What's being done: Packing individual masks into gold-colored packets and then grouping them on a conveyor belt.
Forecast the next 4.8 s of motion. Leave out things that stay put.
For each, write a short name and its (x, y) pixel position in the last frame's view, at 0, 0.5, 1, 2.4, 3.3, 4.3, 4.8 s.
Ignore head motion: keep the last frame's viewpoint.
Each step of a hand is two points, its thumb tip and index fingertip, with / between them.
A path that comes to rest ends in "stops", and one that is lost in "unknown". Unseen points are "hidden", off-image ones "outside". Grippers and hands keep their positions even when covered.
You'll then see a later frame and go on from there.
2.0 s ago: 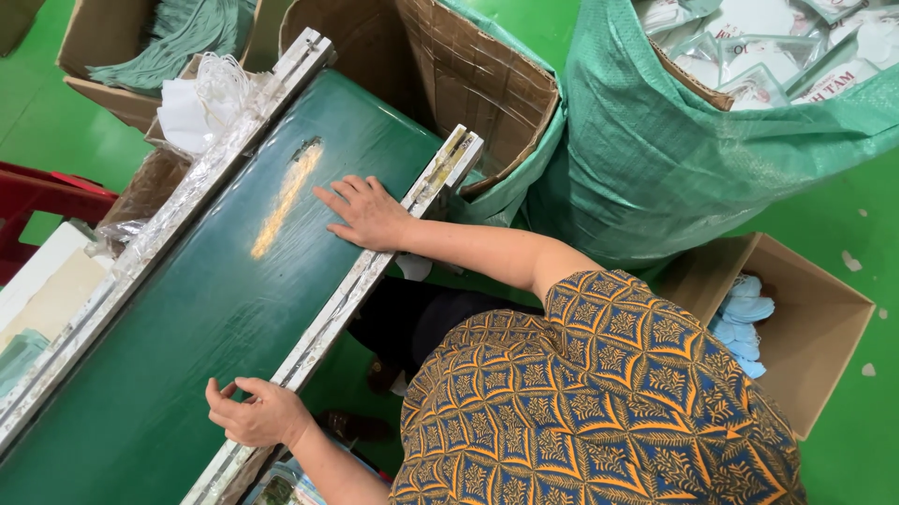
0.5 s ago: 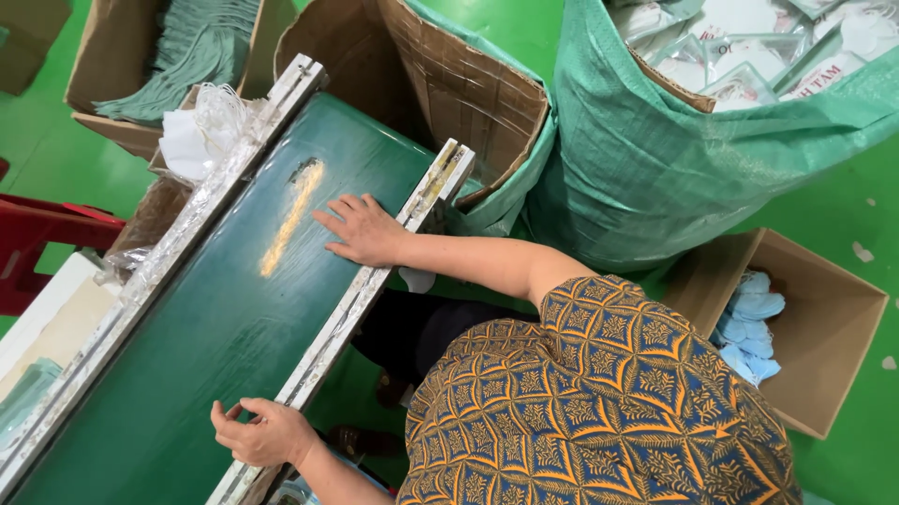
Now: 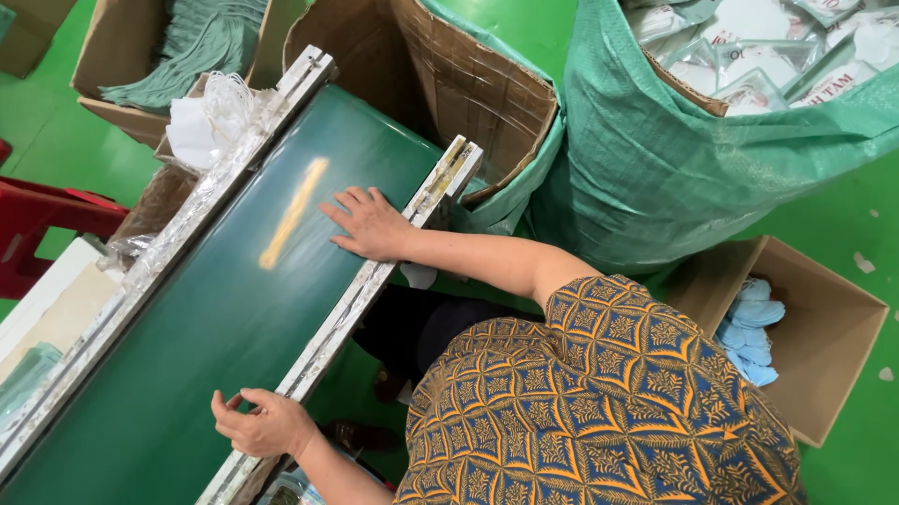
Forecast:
left hand: (244, 393)/(216, 393) (243, 393)/(214, 395) (243, 392)/(214, 395) (244, 396)/(213, 401) (302, 362)/(239, 381) (365, 454)/(320, 435) outside
right hand: (335, 242)/(323, 205) (335, 240)/(320, 209) (348, 226)/(311, 200) (334, 238)/(312, 205) (305, 368)/(274, 347) (311, 456)/(315, 494) (257, 361)/(223, 342)

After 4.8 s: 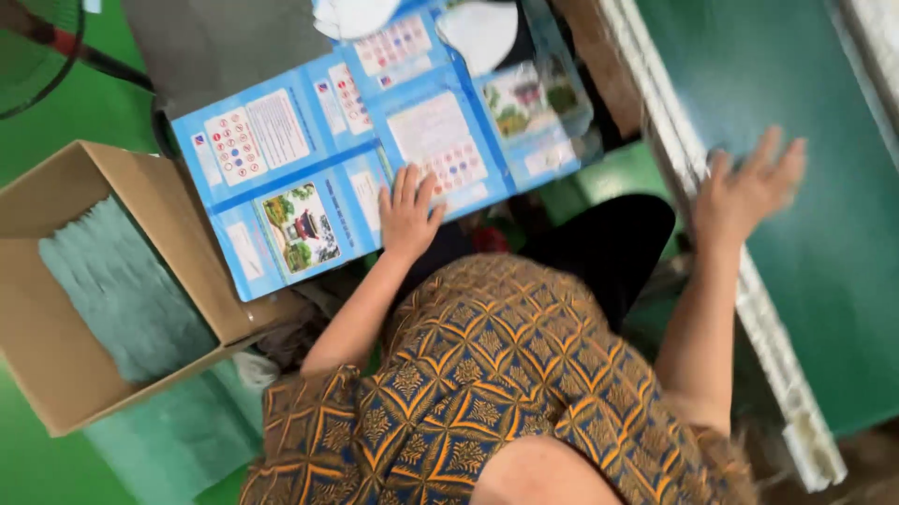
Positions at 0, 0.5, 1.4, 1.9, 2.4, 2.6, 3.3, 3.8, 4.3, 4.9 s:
stack of white masks: hidden hidden outside outside outside outside (744, 146) (748, 150) (748, 152) (797, 151)
left hand: (446, 206)/(438, 173) (447, 198)/(433, 172) (580, 43)/outside unknown
right hand: (749, 146)/(800, 114) (753, 138)/(762, 146) (705, 217)/(739, 186) (710, 218)/(732, 194) (704, 218)/(727, 195) (712, 183)/(768, 144) (693, 177)/(734, 145) (699, 165)/(748, 131) (699, 169)/(722, 147) (779, 155)/(808, 139)

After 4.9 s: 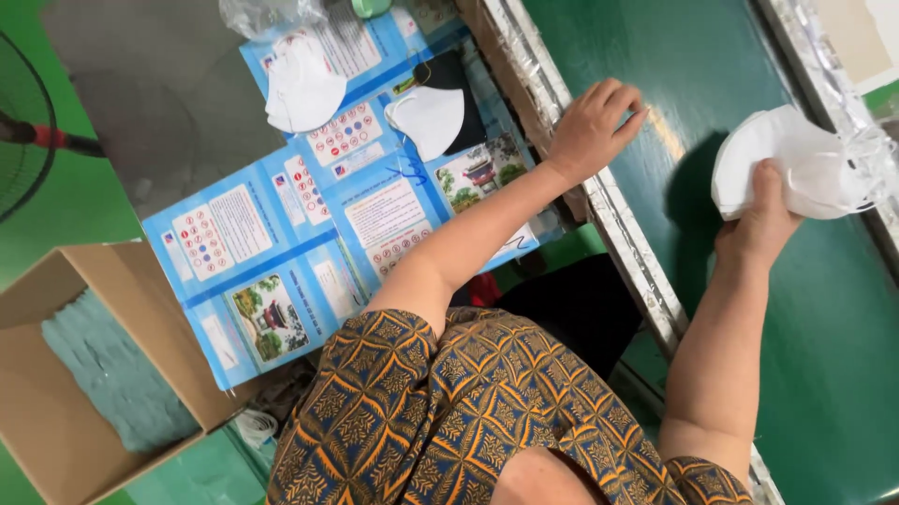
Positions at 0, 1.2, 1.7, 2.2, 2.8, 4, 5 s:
stack of white masks: (787, 166) (785, 154) (782, 150) (777, 144) (666, 178) (733, 119) (711, 172)
left hand: (643, 113)/(631, 106) (624, 95)/(640, 78) outside unknown
right hand: (768, 168)/(800, 151) (756, 155)/(784, 139) (745, 155)/(772, 137) (741, 153)/(763, 137) (672, 179)/(687, 160) (683, 148)/(770, 99) (686, 184)/(717, 138)

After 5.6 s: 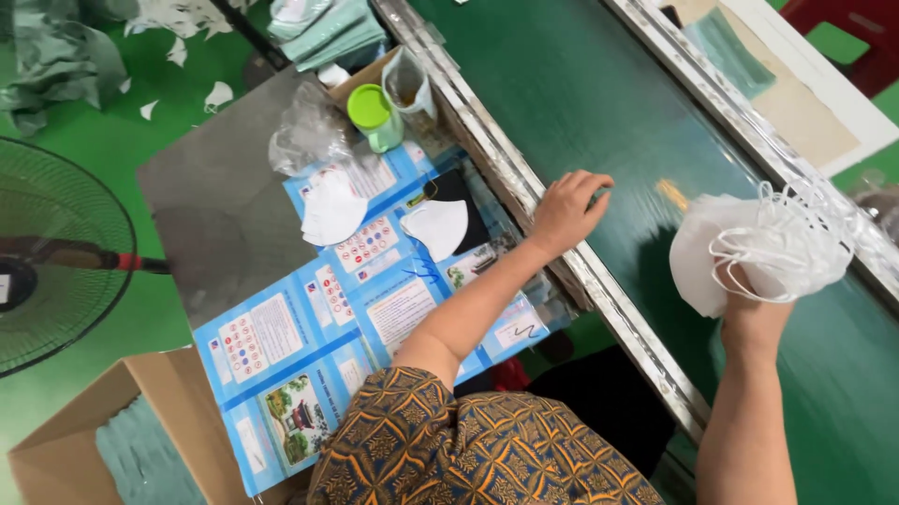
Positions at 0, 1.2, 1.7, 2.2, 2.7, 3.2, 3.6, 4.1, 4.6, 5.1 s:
stack of white masks: (756, 248) (731, 260) (710, 263) (706, 268) (695, 275) (615, 290) (640, 288) (633, 291) stops
small bunch of white masks: hidden (543, 63) (525, 42) (525, 42) (547, 52) (648, 221) hidden hidden hidden hidden
small bunch of white masks: hidden hidden hidden hidden hidden (547, 11) (547, 11) (519, 37) (521, 42) (632, 120)
left hand: (605, 197)/(609, 183) (539, 95)/(547, 85) unknown
right hand: (723, 255)/(753, 232) (699, 267)/(720, 248) (673, 278)/(687, 259) (664, 288)/(690, 264) (651, 296)/(679, 270) (632, 286)/(639, 273) (646, 293)/(659, 273) (642, 297)/(656, 278) stops

